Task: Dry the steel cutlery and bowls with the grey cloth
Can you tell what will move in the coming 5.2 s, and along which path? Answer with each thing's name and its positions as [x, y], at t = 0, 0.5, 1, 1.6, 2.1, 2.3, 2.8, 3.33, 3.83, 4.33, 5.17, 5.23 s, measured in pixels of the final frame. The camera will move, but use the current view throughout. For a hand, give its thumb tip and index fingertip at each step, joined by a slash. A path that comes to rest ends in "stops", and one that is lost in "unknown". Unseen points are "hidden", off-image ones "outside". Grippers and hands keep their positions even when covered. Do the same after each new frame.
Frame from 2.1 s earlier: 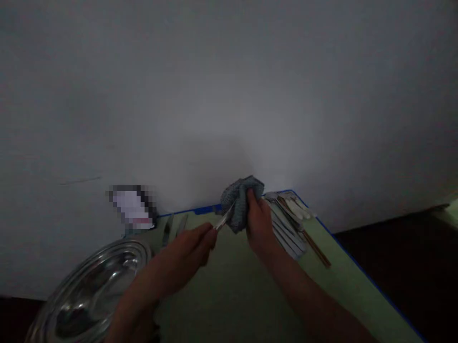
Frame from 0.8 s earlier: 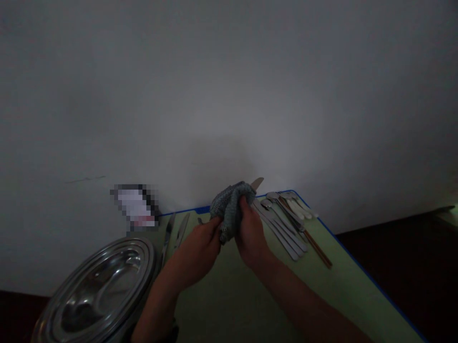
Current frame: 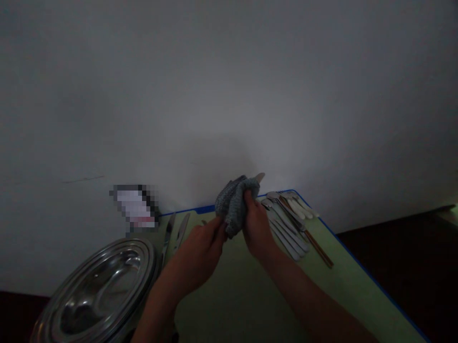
grey cloth: [235, 202] [267, 190] [235, 199] [270, 190] [235, 205] [253, 196] [236, 205] [258, 191] [224, 212] [230, 207] [239, 199] [245, 196]
steel table knife: [233, 209] [244, 227] [235, 203] [239, 217] [234, 209] [239, 215] [236, 209] [244, 217] [231, 203] [235, 198] [233, 213] [229, 218]
left hand: [223, 230]/[229, 237] [223, 259]/[234, 269] [220, 223]/[222, 231] [222, 240]/[221, 253] [217, 242]/[228, 239] [225, 239]/[226, 244] [219, 238]/[224, 237] [225, 251]/[235, 230] [219, 228]/[220, 237] [227, 226]/[229, 236] [223, 229]/[229, 234] [223, 231]/[227, 240]
right hand: [241, 192]/[230, 201] [274, 173]/[263, 178] [242, 187]/[233, 191] [276, 172]/[268, 175] [238, 192]/[229, 199] [261, 177]/[250, 185] [242, 191]/[232, 196] [267, 177]/[255, 179] [226, 202]/[220, 206] unknown

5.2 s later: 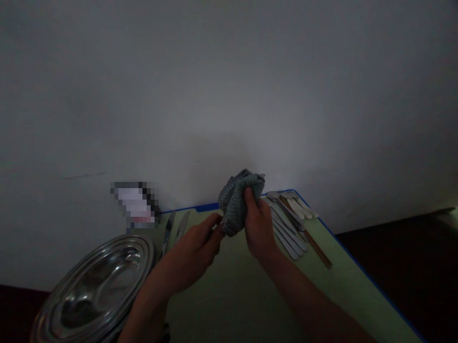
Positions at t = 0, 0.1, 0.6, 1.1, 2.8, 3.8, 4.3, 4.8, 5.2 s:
grey cloth: [239, 198] [245, 195] [229, 208] [254, 192] [247, 195] [245, 196] [225, 212] [253, 192] [220, 215]
steel table knife: [233, 212] [229, 217] [232, 210] [236, 221] [231, 222] [230, 222] [229, 210] stops
left hand: [223, 228]/[229, 233] [223, 230]/[227, 239] [223, 232]/[228, 239] [235, 242]/[231, 253] [224, 235]/[225, 252] [225, 236]/[224, 254] [217, 240]/[224, 246] unknown
right hand: [247, 187]/[235, 198] [255, 183]/[242, 192] [240, 195]/[227, 208] [266, 178]/[253, 178] [262, 181]/[247, 182] [262, 181]/[246, 183] [235, 198]/[221, 217] [270, 181]/[249, 185] [231, 198]/[220, 220]

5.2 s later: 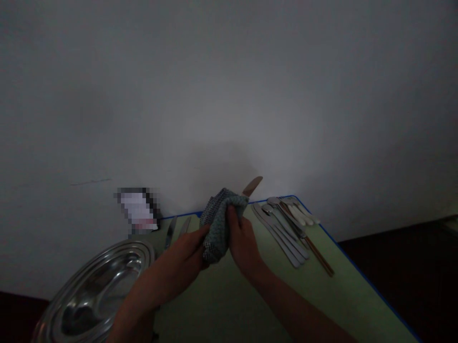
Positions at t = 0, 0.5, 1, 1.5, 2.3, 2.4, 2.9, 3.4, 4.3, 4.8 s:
grey cloth: [220, 221] [256, 197] [250, 210] [229, 217] [233, 215] [231, 216] [250, 205] [239, 208] [243, 204] [253, 202]
steel table knife: [226, 214] [233, 229] [236, 245] [235, 230] [235, 231] [235, 230] [234, 240] [228, 236] [225, 231] [227, 229]
left hand: [212, 246]/[218, 251] [216, 246]/[218, 264] [219, 287]/[233, 264] [226, 258]/[218, 272] [228, 256]/[223, 272] [228, 255]/[221, 270] [228, 262]/[224, 276] [227, 256]/[223, 270] [215, 242]/[217, 260] [209, 245]/[213, 262]
right hand: [230, 205]/[220, 226] [274, 187]/[258, 186] [265, 190]/[253, 189] [239, 203]/[229, 206] [244, 201]/[233, 200] [241, 202]/[231, 202] [265, 190]/[250, 187] [254, 194]/[239, 193] [260, 192]/[244, 193] [268, 190]/[254, 190]

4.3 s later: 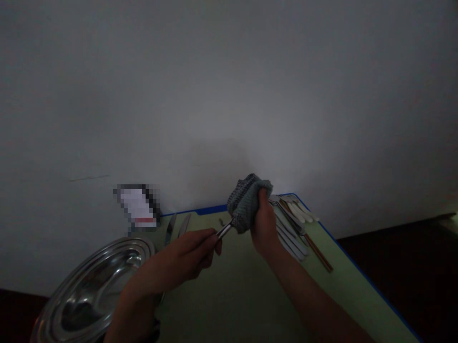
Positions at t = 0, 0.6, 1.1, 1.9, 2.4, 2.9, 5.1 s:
grey cloth: [246, 200] [256, 198] [227, 216] [239, 205] [234, 207] [227, 210] [233, 206]
steel table knife: [229, 227] [231, 225] [235, 213] [229, 203] [229, 206] [227, 204] [231, 210]
left hand: [219, 237]/[221, 255] [213, 240]/[216, 257] [217, 234]/[221, 243] [214, 226]/[213, 241] [217, 225]/[216, 240] [218, 223]/[216, 237] [222, 226]/[219, 245]
right hand: [263, 188]/[247, 189] [271, 186]/[257, 186] [243, 199]/[233, 204] [256, 193]/[246, 188] [250, 194]/[241, 188] [242, 199]/[238, 200] [245, 191]/[237, 195]

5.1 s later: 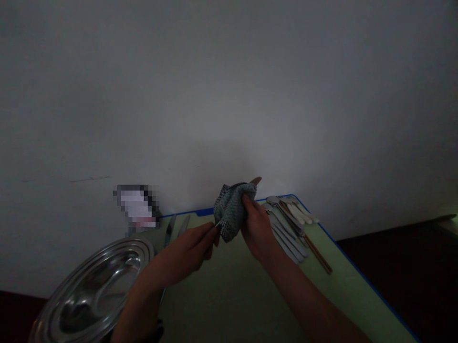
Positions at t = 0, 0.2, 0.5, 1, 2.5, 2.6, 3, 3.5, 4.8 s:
grey cloth: [232, 208] [232, 209] [242, 201] [223, 217] [256, 197] [251, 199] [245, 202] stops
steel table knife: [229, 212] [228, 215] [226, 219] [228, 210] hidden [232, 222] [230, 221] hidden [230, 223]
right hand: [244, 193]/[235, 196] [245, 192]/[235, 196] [258, 186]/[249, 187] [234, 201]/[225, 208] [270, 183]/[258, 185] [265, 184]/[254, 187] [257, 186]/[250, 188] stops

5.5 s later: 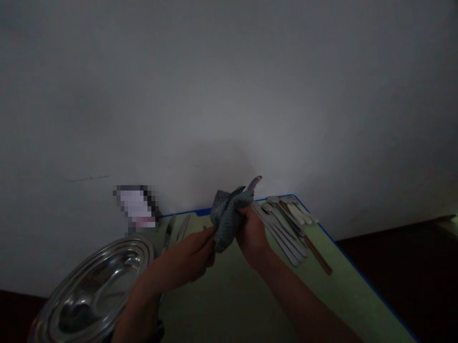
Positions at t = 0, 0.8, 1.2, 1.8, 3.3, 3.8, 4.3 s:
grey cloth: [228, 215] [225, 222] [255, 201] [236, 212] [254, 204] [239, 215] [253, 210]
steel table knife: [228, 215] [230, 223] [231, 227] [232, 221] hidden [234, 218] [243, 221]
right hand: [240, 204]/[234, 204] [241, 201]/[227, 211] [272, 186]/[256, 188] [255, 194]/[242, 200] [274, 184]/[252, 184] [253, 193]/[239, 201] [269, 189]/[252, 200]

